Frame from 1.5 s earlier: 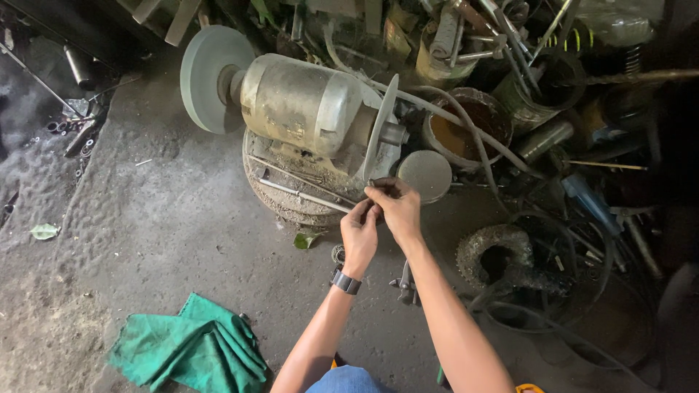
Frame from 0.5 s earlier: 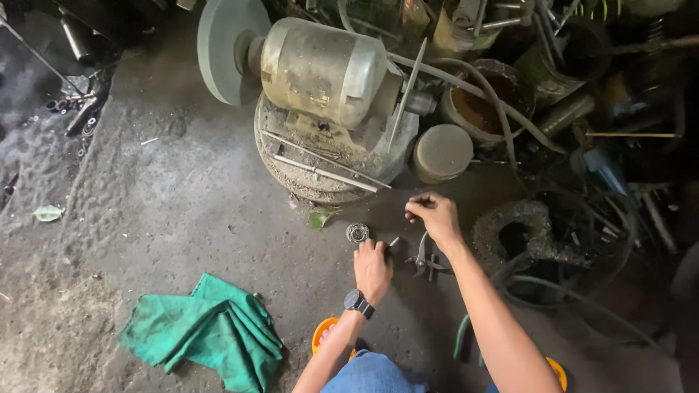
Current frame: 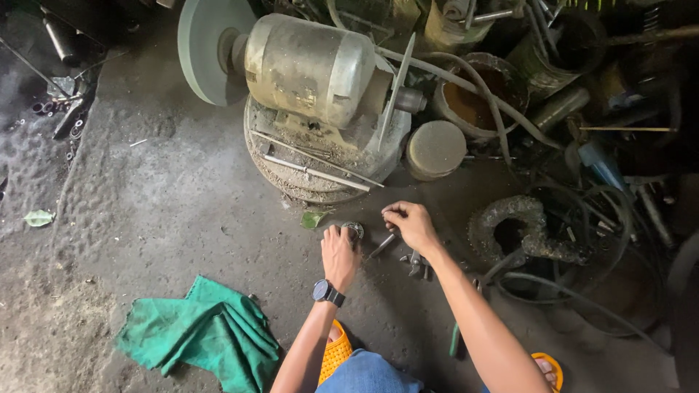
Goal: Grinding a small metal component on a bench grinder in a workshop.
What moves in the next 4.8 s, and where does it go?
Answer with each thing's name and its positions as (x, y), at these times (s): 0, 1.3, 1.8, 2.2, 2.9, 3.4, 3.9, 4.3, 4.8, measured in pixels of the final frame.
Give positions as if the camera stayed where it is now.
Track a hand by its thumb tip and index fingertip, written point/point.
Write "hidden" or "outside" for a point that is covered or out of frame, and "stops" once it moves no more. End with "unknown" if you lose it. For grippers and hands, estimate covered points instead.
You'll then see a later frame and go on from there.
grey metal slip-joint pliers: (418, 263) (418, 263) (418, 263) (418, 263) (418, 263) (420, 237) (409, 230) (412, 228) (418, 242)
small metal bearing cage ring: hidden (366, 214) (366, 218) (368, 224) (371, 227) (367, 215) (374, 218) (382, 216) (368, 214)
left hand: (357, 247)/(349, 234) (365, 224)/(367, 216) (360, 225)/(363, 217) (362, 228)/(365, 223) (365, 229)/(367, 226) (363, 218)/(367, 211) (370, 219)/(372, 216) (381, 219)/(382, 214) (368, 221)/(367, 216)
right hand: (386, 213)/(383, 213) (370, 217)/(375, 216) (413, 262)/(410, 228) (427, 261)/(410, 238) (426, 259)/(424, 254) (404, 252)/(416, 249) (408, 236)/(414, 227) (410, 234)/(417, 231) (433, 256)/(425, 229)

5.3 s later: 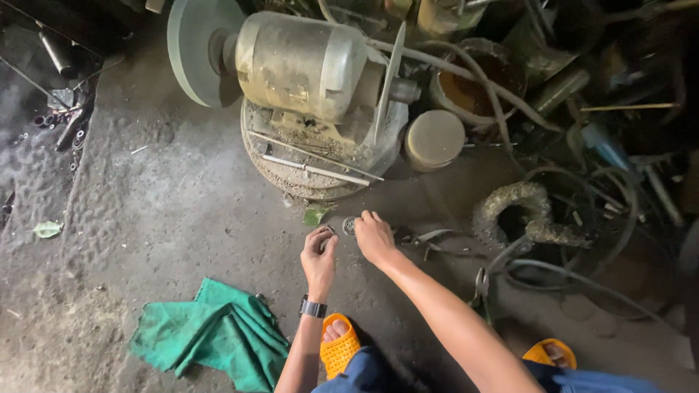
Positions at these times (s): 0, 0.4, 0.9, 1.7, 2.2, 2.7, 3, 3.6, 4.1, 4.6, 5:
short steel cylindrical rod: (393, 239) (393, 239) (393, 239) (393, 239) (400, 228) (398, 218) (396, 213) (396, 214) (420, 170) (424, 145) (414, 143)
small metal bearing cage ring: (329, 231) (328, 237) (333, 242) (361, 224) hidden hidden hidden hidden hidden hidden hidden
left hand: (334, 238)/(331, 235) (335, 243)/(333, 241) (340, 246)/(339, 245) (369, 227)/(364, 217) (388, 237)/(390, 229) (400, 228)/(396, 216) (398, 220)/(394, 206) (397, 224)/(394, 204) (414, 178)/(415, 165) (404, 146)/(414, 145) (395, 144)/(402, 138)
right hand: (360, 228)/(361, 229) (362, 229)/(361, 223) (356, 227)/(356, 224) (385, 213)/(383, 209) (410, 196)/(402, 193) (416, 198)/(412, 195) (408, 198)/(408, 188) (408, 203)/(402, 188) (426, 181)/(423, 172) (422, 148)/(421, 135) (410, 144)/(409, 132)

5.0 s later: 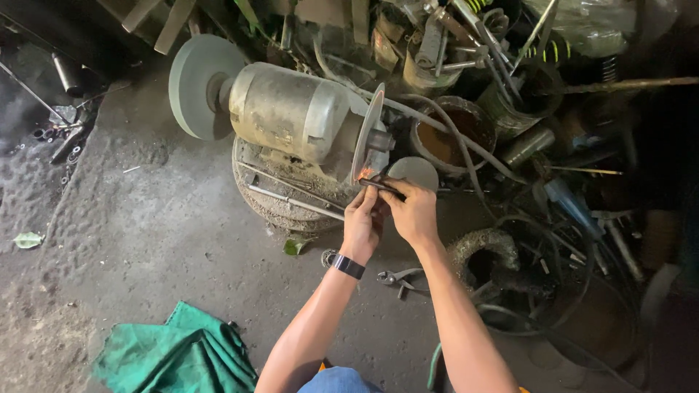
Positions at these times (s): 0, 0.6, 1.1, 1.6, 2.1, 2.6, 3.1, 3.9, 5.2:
short steel cylindrical rod: (384, 189) (385, 189) (385, 188) (385, 195) (370, 220) (370, 209) (364, 196) stops
left hand: (371, 187)/(379, 182) (371, 187)/(380, 183) (371, 187)/(381, 182) (370, 193)/(380, 187) (370, 218)/(370, 217) (376, 221)/(371, 214) (367, 204)/(366, 197) (368, 202)/(366, 199) (369, 202)/(365, 193)
right hand: (381, 190)/(382, 179) (382, 190)/(383, 180) (382, 190)/(383, 178) (382, 198)/(382, 186) (384, 222)/(382, 215) (376, 205)/(371, 203) (367, 189)/(361, 192) (369, 185)/(361, 189) (367, 184)/(363, 187)

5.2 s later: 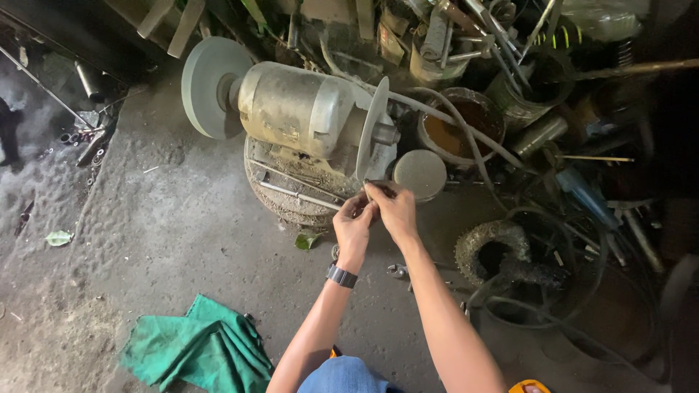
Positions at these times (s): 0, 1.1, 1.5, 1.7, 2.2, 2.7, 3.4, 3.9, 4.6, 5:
short steel cylindrical rod: (367, 194) (368, 194) (367, 194) (369, 196) (368, 195) (368, 196) (367, 197) (371, 227) (372, 280) (372, 280)
left hand: (372, 203)/(369, 194) (372, 202)/(370, 197) (369, 202)/(370, 195) (373, 203)/(371, 199) (373, 202)/(372, 198) (374, 203)/(369, 196) (369, 205)/(372, 198) (371, 238)/(366, 232) (341, 274)/(338, 267) (346, 254)/(347, 246)
right hand: (369, 186)/(366, 188) (372, 186)/(365, 187) (368, 185)/(366, 185) (371, 187)/(367, 186) (371, 187)/(367, 188) (370, 187)/(368, 185) (368, 189)/(368, 188) (377, 214)/(374, 214) (377, 241)/(374, 239) (358, 248)/(358, 250)

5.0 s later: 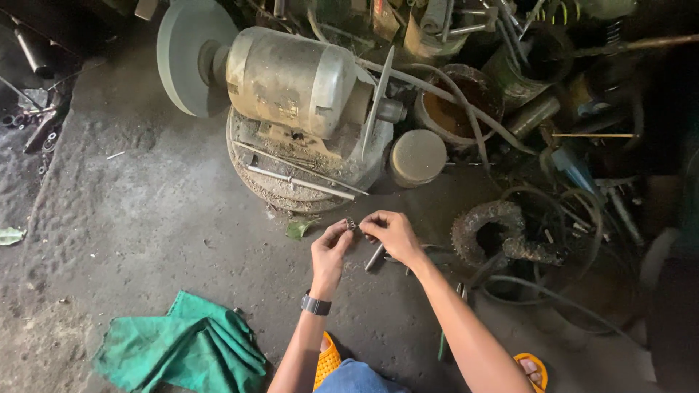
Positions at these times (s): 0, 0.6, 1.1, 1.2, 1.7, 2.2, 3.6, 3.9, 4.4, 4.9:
grey metal slip-joint pliers: (415, 257) (415, 257) (415, 257) (415, 257) (414, 256) (404, 229) (405, 241) (407, 242) stops
small metal bearing cage ring: (351, 224) (357, 223) (357, 225) (359, 228) (357, 227) (355, 227) (358, 225) (339, 231) (316, 250) (316, 254)
left hand: (349, 233)/(349, 225) (354, 234)/(359, 225) (354, 232)/(357, 226) (356, 233)/(359, 228) (352, 229)/(357, 224) (350, 229)/(354, 223) (358, 233)/(359, 224) (340, 238)/(341, 232) (322, 258)/(320, 252) (321, 262)/(321, 256)
right hand: (363, 226)/(363, 228) (363, 227)/(365, 229) (423, 268)/(405, 243) (428, 268)/(410, 247) (421, 260)/(424, 266) (394, 241)/(399, 248) (421, 250)/(415, 235) (369, 234)/(380, 235) (344, 241)/(343, 238) (336, 240)/(337, 238)

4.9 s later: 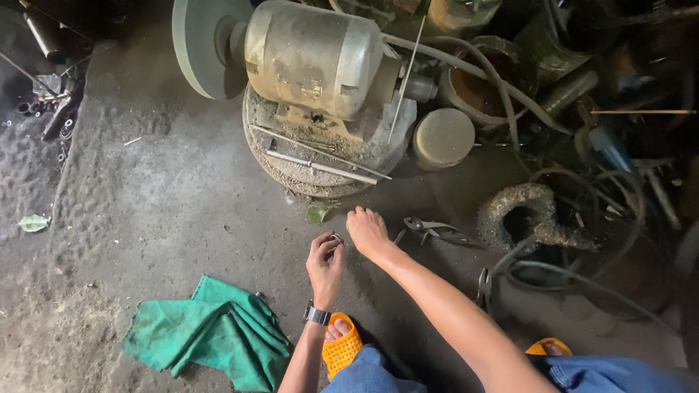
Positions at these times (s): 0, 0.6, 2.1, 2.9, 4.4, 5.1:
short steel cylindrical rod: (399, 237) (399, 237) (405, 202) (440, 137) (430, 135) (428, 148)
small metal bearing cage ring: (334, 238) (356, 222) hidden hidden hidden hidden
left hand: (340, 246)/(340, 240) (360, 237)/(361, 226) (402, 210)/(403, 195) (420, 139)/(425, 132) (408, 138)/(414, 133) (406, 150)/(408, 143)
right hand: (353, 223)/(354, 222) (377, 201)/(379, 199) (416, 192)/(415, 187) (437, 138)/(433, 125) (426, 137)/(423, 127) (422, 151)/(421, 138)

